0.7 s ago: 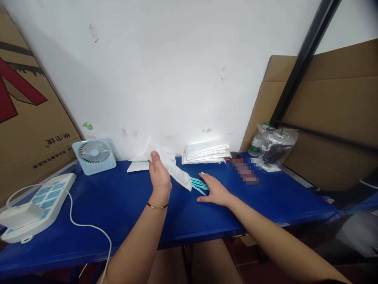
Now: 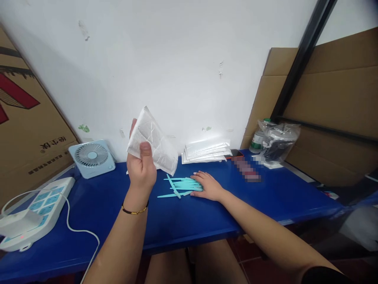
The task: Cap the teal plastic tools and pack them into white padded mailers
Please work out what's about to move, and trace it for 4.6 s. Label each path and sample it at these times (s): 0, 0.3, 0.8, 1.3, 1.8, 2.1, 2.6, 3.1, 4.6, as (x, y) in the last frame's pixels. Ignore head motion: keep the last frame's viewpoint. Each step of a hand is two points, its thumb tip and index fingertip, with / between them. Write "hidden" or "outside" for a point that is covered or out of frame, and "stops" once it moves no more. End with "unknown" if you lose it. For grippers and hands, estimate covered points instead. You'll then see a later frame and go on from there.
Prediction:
white padded mailer: (154, 144) (127, 181) (124, 192) stops
bunch of teal plastic tools: (183, 186) (183, 186) (183, 186) (190, 182) (184, 179) stops
left hand: (149, 144)/(148, 129) (156, 175)/(160, 161) (173, 187)/(174, 176) (182, 191)/(180, 187) (183, 179)/(181, 179) (180, 175)/(181, 172) (179, 180)/(178, 181) (177, 180)/(175, 179) (180, 174)/(180, 176)
right hand: (192, 196)/(190, 177) (192, 195)/(190, 177) (196, 176)/(196, 173) (200, 187)/(197, 182) (195, 179)/(195, 178) (200, 173)/(200, 173) (199, 176)/(199, 177) (201, 171)/(201, 171) (201, 174)/(204, 174)

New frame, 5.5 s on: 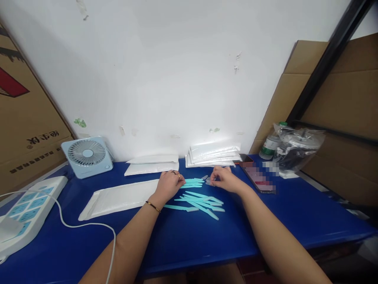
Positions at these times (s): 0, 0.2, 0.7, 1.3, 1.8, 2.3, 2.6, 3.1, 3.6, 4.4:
left hand: (185, 182)/(184, 185) (189, 187)/(189, 184) (189, 186)/(187, 189) (193, 200)/(190, 199) (185, 187)/(182, 187) (193, 196)/(190, 197) (186, 187)/(184, 189) (187, 189)/(185, 189) (191, 201)/(189, 198) (186, 188)/(187, 184)
right hand: (209, 183)/(211, 183) (212, 182)/(213, 181) (211, 190)/(213, 189) (210, 182)/(212, 183) (209, 183)/(211, 184) (211, 184)/(212, 184) (207, 187)/(210, 189) (217, 206)/(215, 200) (213, 197)/(210, 195) (214, 179)/(213, 181)

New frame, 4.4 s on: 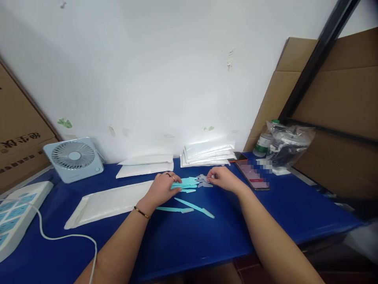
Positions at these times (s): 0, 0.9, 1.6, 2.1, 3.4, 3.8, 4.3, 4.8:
left hand: (180, 189)/(181, 185) (177, 204)/(176, 194) (178, 187)/(177, 190) (178, 179)/(178, 185) (182, 187)/(182, 186) (177, 181)/(178, 183) (181, 185)/(181, 188) (180, 195)/(184, 192)
right hand: (209, 179)/(208, 181) (206, 178)/(205, 176) (203, 176)/(201, 174) (203, 173)/(201, 174) (204, 184)/(204, 185) (202, 183)/(204, 182) (197, 187)/(198, 186) (205, 185)/(202, 184)

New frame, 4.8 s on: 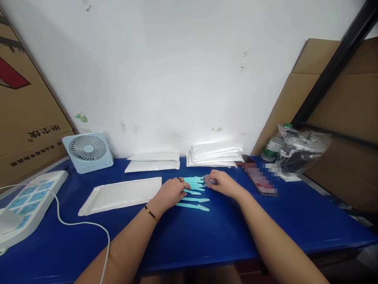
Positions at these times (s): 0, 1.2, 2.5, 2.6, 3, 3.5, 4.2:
left hand: (186, 193)/(190, 191) (187, 184)/(186, 190) (186, 180)/(187, 183) (186, 180)/(186, 183) (187, 180)/(188, 183) (189, 191)/(188, 189) (187, 188)/(185, 189)
right hand: (210, 185)/(208, 184) (206, 186)/(205, 187) (210, 175)/(209, 174) (209, 175)/(208, 174) (205, 175)/(204, 179) (213, 186)/(211, 186) (207, 186)/(207, 186)

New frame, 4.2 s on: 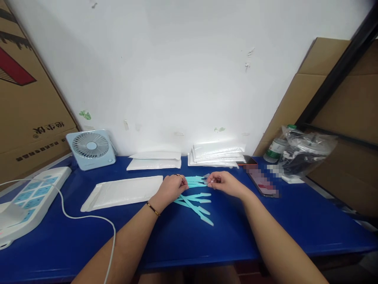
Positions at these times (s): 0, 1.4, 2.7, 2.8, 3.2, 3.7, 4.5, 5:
right hand: (208, 186)/(208, 186) (220, 182)/(222, 182) (214, 182)/(214, 182) (214, 181)/(214, 182) (208, 183)/(209, 185) (209, 181)/(210, 180) (206, 184)/(207, 185) (211, 179)/(210, 180)

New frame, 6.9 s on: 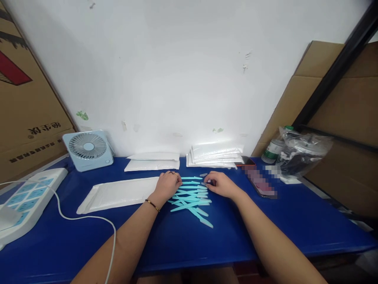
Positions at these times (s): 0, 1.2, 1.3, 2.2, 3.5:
bunch of teal plastic tools: (191, 198) (191, 198) (191, 198) (191, 198) (204, 219)
left hand: (181, 182)/(180, 184) (183, 179)/(184, 176) (181, 179)/(183, 177) (180, 180)/(182, 182) (213, 210)/(210, 204)
right hand: (208, 185)/(205, 185) (207, 175)/(202, 173) (207, 176)/(203, 175) (205, 183)/(204, 182) (190, 203)/(188, 198)

